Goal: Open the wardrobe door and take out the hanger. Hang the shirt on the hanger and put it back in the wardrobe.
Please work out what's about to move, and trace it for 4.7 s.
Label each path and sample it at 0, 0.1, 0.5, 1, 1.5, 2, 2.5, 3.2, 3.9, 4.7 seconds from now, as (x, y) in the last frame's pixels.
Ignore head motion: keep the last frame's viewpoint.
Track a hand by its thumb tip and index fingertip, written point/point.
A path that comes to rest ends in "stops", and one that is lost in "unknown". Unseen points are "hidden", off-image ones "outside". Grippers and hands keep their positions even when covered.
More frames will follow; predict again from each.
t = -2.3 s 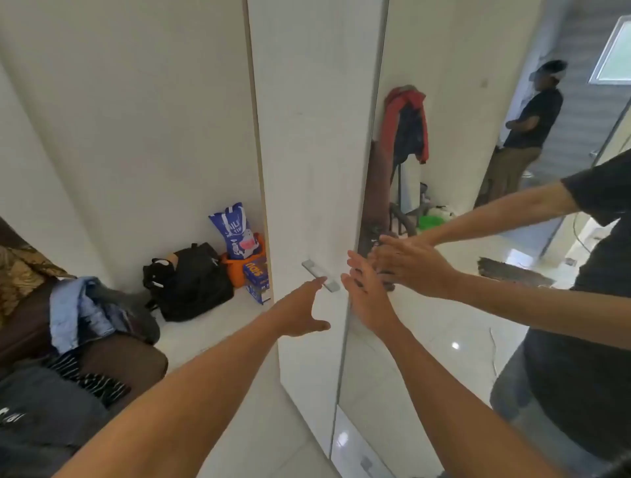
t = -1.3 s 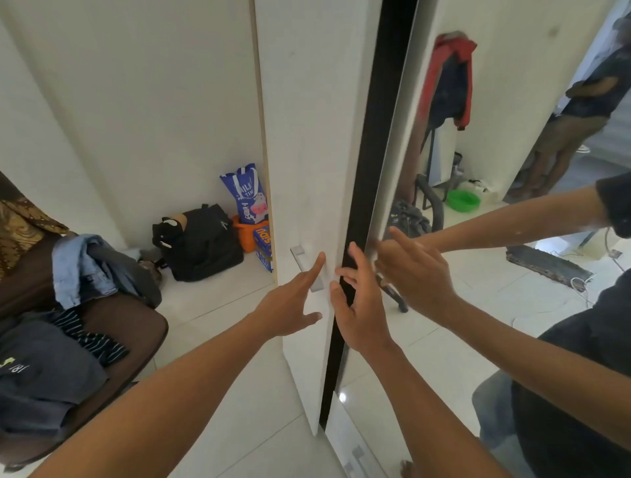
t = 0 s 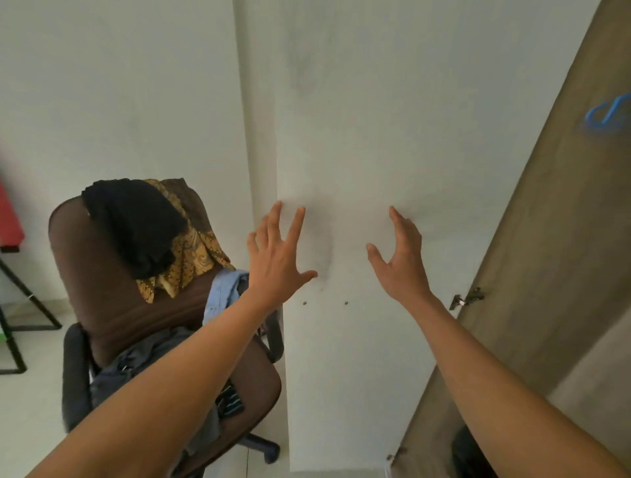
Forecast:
white wardrobe door: (389, 197) (391, 192) (390, 190) (417, 74) stops
blue plastic hanger: (613, 111) (613, 111) (613, 111) (613, 111) (613, 111) outside outside outside (535, 56) (103, 210)
left hand: (317, 276)/(299, 209) (324, 268)/(312, 202) (342, 258)/(337, 199) (492, 149)/(507, 76) outside outside outside outside (422, 134)/outside (70, 244)/(36, 166)
right hand: (372, 246)/(394, 210) (382, 241)/(403, 207) (394, 237)/(408, 200) (578, 130)/(630, 82) outside outside outside outside (451, 144)/(553, 4) (115, 235)/(104, 165)

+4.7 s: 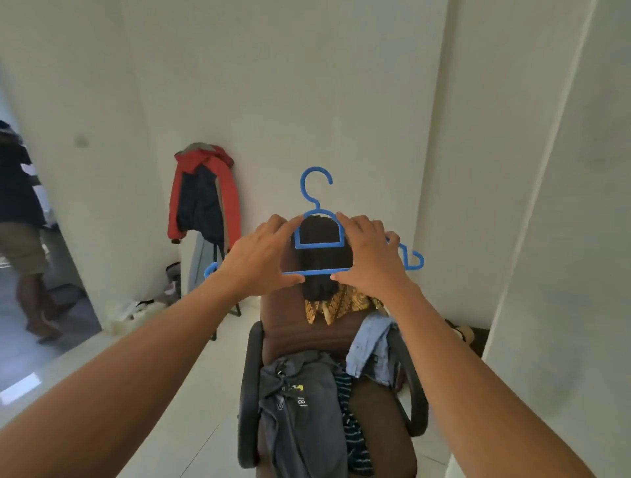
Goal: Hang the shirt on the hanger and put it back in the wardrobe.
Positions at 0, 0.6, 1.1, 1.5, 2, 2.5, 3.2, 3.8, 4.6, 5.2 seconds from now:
blue plastic hanger: (319, 245) (326, 255) (325, 212) (331, 199) (366, 205) (351, 207) (356, 206) (356, 207) (370, 208) (374, 210)
brown batik shirt: (340, 301) (340, 301) (340, 301) (340, 301) (340, 301) (340, 301) (337, 225) (330, 233) (332, 229) (334, 229)
black top: (319, 258) (319, 258) (319, 258) (319, 258) (325, 238) (315, 235) (310, 224) stops
left hand: (305, 274)/(301, 212) (318, 271)/(314, 233) (317, 225)/(313, 198) (322, 211)/(318, 189) (335, 227)/(332, 212) (315, 228)/(309, 223) (313, 217)/(311, 220) (314, 217)/(311, 219) (326, 220)/(328, 212) (322, 216)/(322, 219)
right hand: (332, 272)/(340, 214) (331, 271)/(337, 235) (331, 226)/(335, 197) (336, 212)/(340, 186) (364, 219)/(376, 198) (351, 220)/(361, 198) (357, 219)/(367, 198) (357, 221)/(367, 200) (368, 222)/(381, 202) (372, 224)/(385, 203)

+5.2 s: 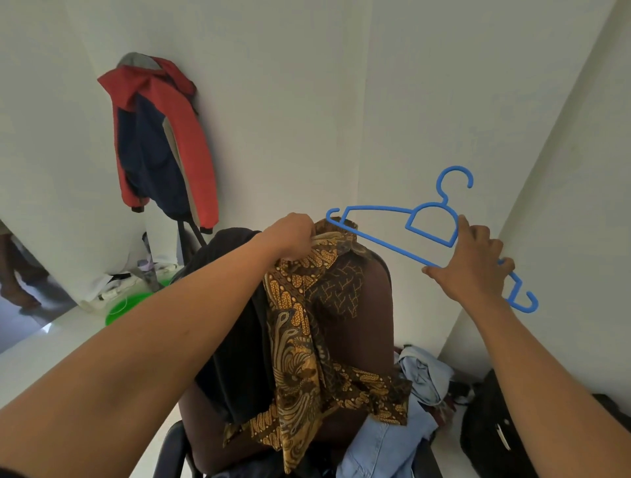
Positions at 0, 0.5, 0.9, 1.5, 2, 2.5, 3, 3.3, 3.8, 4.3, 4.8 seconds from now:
blue plastic hanger: (430, 235) (419, 188) (388, 130) outside hidden hidden hidden hidden hidden hidden outside
brown batik shirt: (311, 340) (330, 316) (317, 293) (290, 54) hidden hidden hidden hidden hidden hidden hidden
left hand: (308, 240)/(308, 245) (309, 150)/(332, 138) (300, 88)/(334, 60) outside unknown
right hand: (422, 269)/(462, 221) (416, 231)/(463, 162) (392, 178)/(437, 91) outside unknown

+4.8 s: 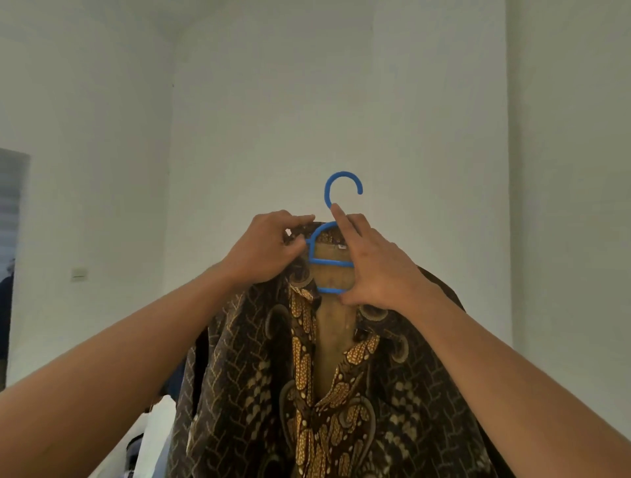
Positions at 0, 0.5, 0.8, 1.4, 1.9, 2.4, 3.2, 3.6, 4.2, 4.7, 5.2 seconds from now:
blue plastic hanger: (332, 262) (340, 267) (326, 278) (273, 253) hidden hidden hidden hidden hidden hidden hidden
brown batik shirt: (330, 379) (336, 396) (310, 418) outside hidden hidden hidden hidden hidden hidden hidden
left hand: (300, 235)/(312, 215) (320, 302)/(317, 224) (306, 316)/(304, 230) (216, 331)/(222, 165) unknown
right hand: (334, 300)/(330, 208) (338, 306)/(342, 212) (320, 325)/(348, 234) (264, 341)/(314, 165) unknown

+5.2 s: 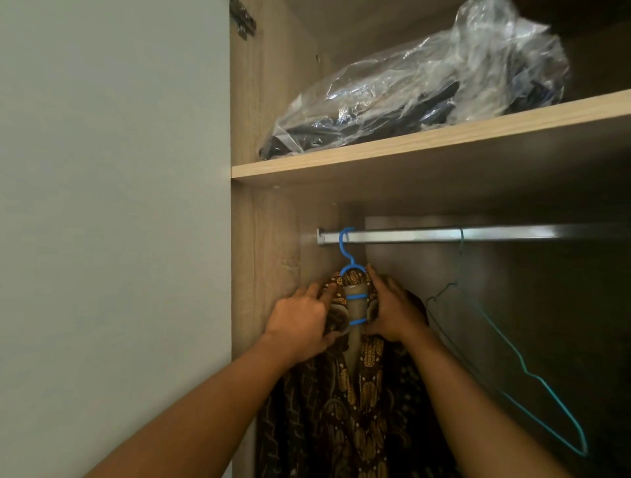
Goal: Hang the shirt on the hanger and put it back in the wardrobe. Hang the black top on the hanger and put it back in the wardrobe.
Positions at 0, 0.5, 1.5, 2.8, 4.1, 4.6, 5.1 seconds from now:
blue plastic hanger: (356, 296) (353, 255) (353, 255) (353, 255) hidden hidden hidden
brown batik shirt: (350, 394) (359, 415) (359, 415) (359, 415) hidden hidden hidden
teal wire hanger: (488, 345) (469, 332) (423, 317) (256, 418) hidden hidden hidden
left hand: (341, 327)/(333, 277) (422, 278)/(409, 235) (402, 370)/(415, 268) outside/(223, 302) unknown
right hand: (357, 330)/(370, 263) (457, 235)/(452, 229) (447, 286)/(443, 255) outside/(269, 307) unknown

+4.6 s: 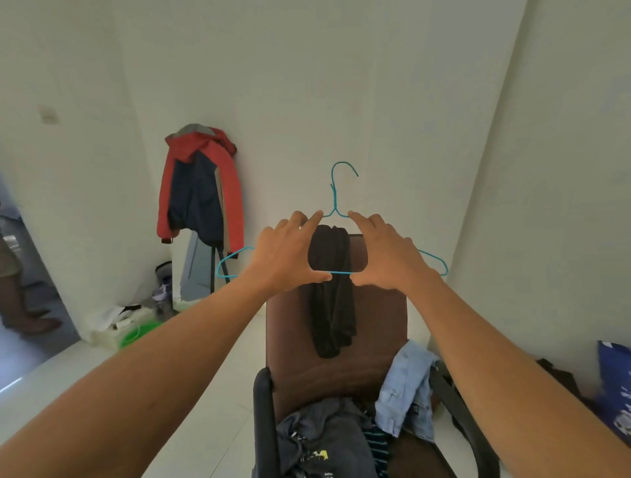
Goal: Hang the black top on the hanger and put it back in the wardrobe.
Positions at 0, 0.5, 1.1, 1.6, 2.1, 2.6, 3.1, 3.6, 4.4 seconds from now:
teal wire hanger: (335, 243) (376, 229) (379, 223) (361, 232) (369, 225) (360, 232) (362, 232) (366, 236) (321, 244)
black top: (332, 293) (332, 293) (327, 288) (314, 299) (320, 297) (320, 296) (318, 297) (321, 305) (322, 312)
left hand: (334, 272)/(321, 208) (340, 249)/(325, 226) (326, 260)/(326, 244) (322, 301)/(319, 287) (314, 245)/(306, 217) (307, 232)/(297, 229) (296, 230)/(292, 230) (323, 243)/(327, 245) (317, 257)/(323, 240)
right hand: (350, 280)/(348, 213) (372, 252)/(387, 213) (374, 246)/(390, 211) (357, 253)/(371, 218) (362, 247)/(379, 214) (354, 252)/(369, 219) (355, 253)/(371, 220) (358, 255)/(376, 225) (330, 258)/(328, 241)

